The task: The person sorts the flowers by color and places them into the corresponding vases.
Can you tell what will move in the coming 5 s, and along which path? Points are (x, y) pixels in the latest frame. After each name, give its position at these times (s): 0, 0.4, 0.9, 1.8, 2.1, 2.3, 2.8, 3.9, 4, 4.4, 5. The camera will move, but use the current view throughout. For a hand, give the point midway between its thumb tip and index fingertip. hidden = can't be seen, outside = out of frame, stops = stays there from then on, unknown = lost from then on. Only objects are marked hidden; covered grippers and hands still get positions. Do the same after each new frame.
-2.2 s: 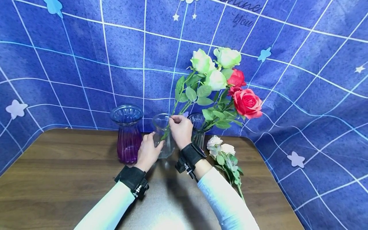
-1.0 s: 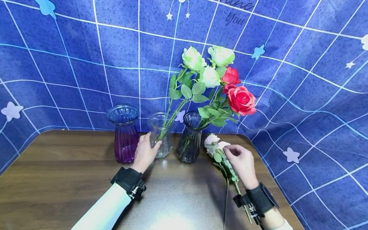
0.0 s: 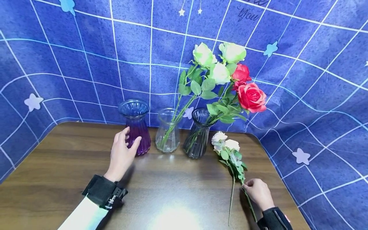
pale pink flower stem with two blooms and a bud: (235, 160) (235, 160) (235, 160) (235, 159) (238, 158) (241, 156) (253, 149) (296, 98) (295, 92) (251, 79) (198, 66)
right hand: (241, 187) (239, 187) (238, 185) (239, 185) (241, 183) (243, 181) (251, 175) (270, 138) (266, 135) (234, 130) (192, 121)

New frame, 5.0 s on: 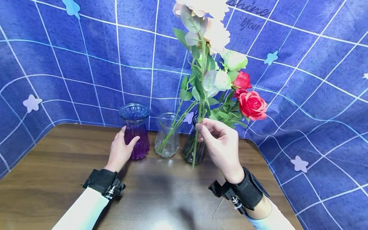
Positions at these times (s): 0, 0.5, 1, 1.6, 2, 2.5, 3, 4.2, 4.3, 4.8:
pale pink flower stem with two blooms and a bud: (202, 72) (179, 55) (163, 47) (157, 54) (157, 64) (156, 69) (169, 79) (145, 94) (145, 94) (143, 96)
right hand: (195, 126) (170, 101) (153, 85) (145, 87) (144, 94) (145, 98) (145, 103) (144, 109) (144, 110) (153, 117)

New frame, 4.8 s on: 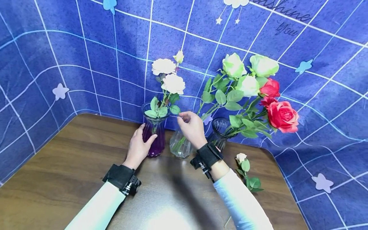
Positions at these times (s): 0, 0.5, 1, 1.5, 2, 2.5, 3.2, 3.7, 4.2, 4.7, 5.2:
single pale pink rose: (248, 181) (248, 181) (248, 181) (248, 181) (248, 181) (248, 182) (248, 182) (250, 182) (272, 175) (292, 171) (314, 158)
right hand: (175, 117) (197, 134) (225, 152) (243, 175) (243, 192) (241, 194) (242, 193) (244, 192) (262, 182) (279, 176) (300, 162)

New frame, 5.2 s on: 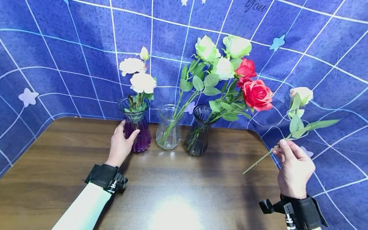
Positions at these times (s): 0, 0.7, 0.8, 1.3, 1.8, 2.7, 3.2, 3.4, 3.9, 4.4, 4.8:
single pale pink rose: (290, 135) (290, 97) (280, 91) (229, 71) (181, 53) (151, 54) (147, 58) (145, 61) (142, 73) (140, 86) (139, 95)
right hand: (277, 140) (270, 108) (261, 103) (216, 86) (172, 68) (145, 68) (140, 72) (139, 75) (138, 87) (135, 96) (135, 102)

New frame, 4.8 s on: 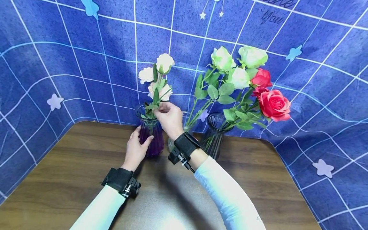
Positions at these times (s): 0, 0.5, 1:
right hand: (152, 108) (154, 111) (152, 116)

